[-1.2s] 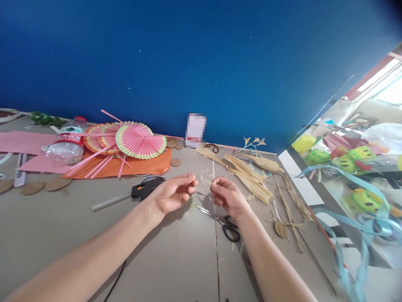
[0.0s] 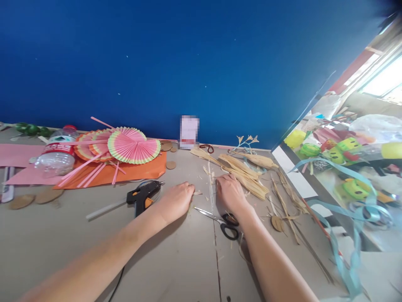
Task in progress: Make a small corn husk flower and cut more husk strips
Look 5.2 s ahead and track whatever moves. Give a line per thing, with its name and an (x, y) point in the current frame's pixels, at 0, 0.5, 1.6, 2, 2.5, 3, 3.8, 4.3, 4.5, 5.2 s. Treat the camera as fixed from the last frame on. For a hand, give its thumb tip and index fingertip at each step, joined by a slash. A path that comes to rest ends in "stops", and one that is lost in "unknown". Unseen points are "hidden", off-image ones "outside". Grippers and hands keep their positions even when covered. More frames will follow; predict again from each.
narrow corn husk strip: (272, 206) (272, 206) (272, 206) (272, 206) (275, 205) (286, 204) (209, 185) (189, 192) (190, 197) (174, 223)
left hand: (191, 196)/(195, 200) (164, 233)/(165, 239) (161, 230)/(163, 232) (178, 228)/(179, 228) (184, 236)/(182, 240) (181, 243)/(181, 246) (218, 201)/(217, 203) (193, 187)/(189, 192) (192, 187)/(189, 192) (186, 213)/(186, 214)
right hand: (222, 185)/(217, 183) (216, 185)/(213, 180) (238, 225)/(232, 223) (284, 206)/(279, 209) (283, 203)/(277, 203) (288, 204)/(287, 205) (216, 203)/(219, 213) (195, 217)/(199, 220) (195, 226)/(200, 230) (239, 230)/(235, 229)

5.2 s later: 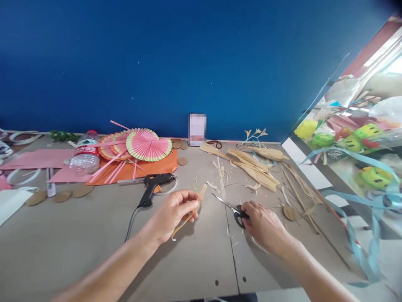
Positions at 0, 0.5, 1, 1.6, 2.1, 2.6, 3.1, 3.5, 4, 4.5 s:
black-handled scissors: (234, 210) (233, 275) (233, 282) (227, 268) (258, 218) stops
narrow corn husk strip: (191, 211) (188, 247) (174, 273) (194, 187) (205, 181) (209, 171) (209, 175) (211, 179) (214, 186) (214, 187)
left hand: (200, 202)/(200, 204) (198, 236)/(194, 236) (194, 256)/(190, 254) (197, 165)/(192, 170) (206, 164)/(201, 169) (205, 158)/(204, 163) (210, 177)/(211, 179) (212, 179)/(211, 182) (214, 185)/(213, 189) (216, 183)/(215, 188)
right hand: (251, 219)/(247, 219) (241, 299)/(242, 284) outside/(252, 294) (240, 260)/(236, 255) unknown

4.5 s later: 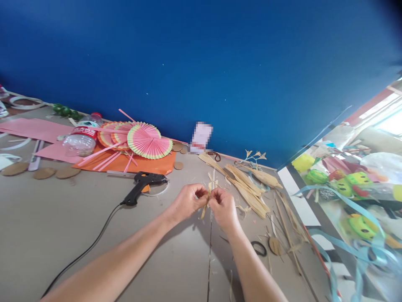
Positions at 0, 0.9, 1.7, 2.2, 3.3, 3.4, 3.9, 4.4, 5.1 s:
narrow corn husk strip: (207, 200) (200, 187) (203, 192) (202, 196) (208, 199) stops
left hand: (209, 196)/(206, 201) (202, 183)/(199, 189) (204, 189)/(202, 193) (203, 183)/(201, 188) (211, 196)/(209, 199) (211, 196)/(210, 199) (211, 198)/(207, 201) (209, 198)/(208, 202) (208, 199)/(207, 203)
right hand: (210, 200)/(212, 201) (267, 238)/(269, 242) (204, 200)/(206, 204) (204, 204)/(207, 206) (209, 199)/(211, 202) stops

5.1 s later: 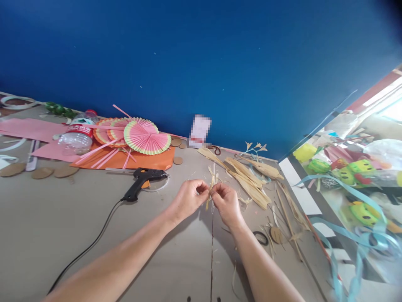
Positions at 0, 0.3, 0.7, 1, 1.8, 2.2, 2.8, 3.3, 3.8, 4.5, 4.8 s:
black-handled scissors: (252, 237) (252, 237) (252, 237) (252, 237) (252, 237) (252, 237) (252, 237) (252, 237) (250, 241) (220, 205) (217, 201)
narrow corn husk strip: (210, 193) (210, 192) (210, 194) (208, 189) (207, 188) (207, 191) (199, 188) (197, 185) (186, 177) stops
left hand: (208, 192)/(208, 196) (210, 190)/(209, 194) (210, 192)/(210, 196) (207, 188)/(206, 191) (208, 186)/(205, 190) (209, 189)/(208, 189) (200, 176)/(198, 180) (202, 188)/(198, 192) (190, 179)/(188, 183) (189, 185)/(188, 182) (188, 185)/(188, 184)
right hand: (211, 193)/(213, 196) (211, 192)/(212, 195) (211, 195)/(212, 197) (215, 194)/(217, 197) (209, 193)/(211, 192) (209, 197)/(210, 199) (205, 208)/(204, 204) (202, 202)/(201, 202) (268, 253)/(262, 250) (221, 217)/(225, 214) (217, 213)/(218, 205)

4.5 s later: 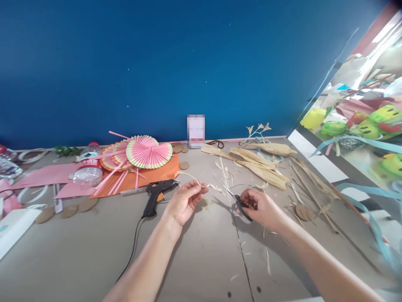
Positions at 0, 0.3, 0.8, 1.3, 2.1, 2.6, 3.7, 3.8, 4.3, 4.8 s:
black-handled scissors: (235, 199) (231, 195) (229, 203) (229, 203) (230, 206) stops
left hand: (200, 187)/(198, 184) (199, 188)/(198, 187) (204, 192)/(200, 192) (204, 194)/(201, 193) stops
right hand: (240, 209)/(243, 206) (235, 207)/(234, 199) (235, 217)/(231, 205) (236, 216)/(232, 206) (237, 217)/(235, 208) (236, 217)/(237, 211) stops

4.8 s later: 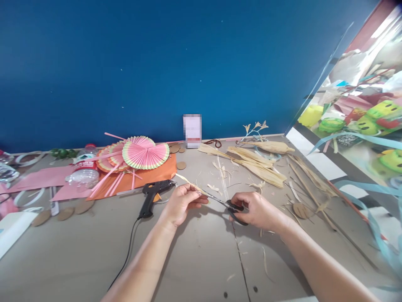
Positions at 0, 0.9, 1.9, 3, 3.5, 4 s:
black-handled scissors: (227, 206) (227, 205) (227, 205) (229, 201) (222, 198) (223, 200)
left hand: (202, 193)/(199, 194) (204, 194)/(201, 195) (198, 185)/(196, 188) (198, 186)/(197, 190) (200, 186)/(202, 189) (201, 190)/(204, 191)
right hand: (235, 214)/(236, 211) (233, 214)/(238, 213) (232, 213)/(239, 213) (230, 212)/(236, 212) (229, 204)/(234, 203) (231, 208)/(233, 208)

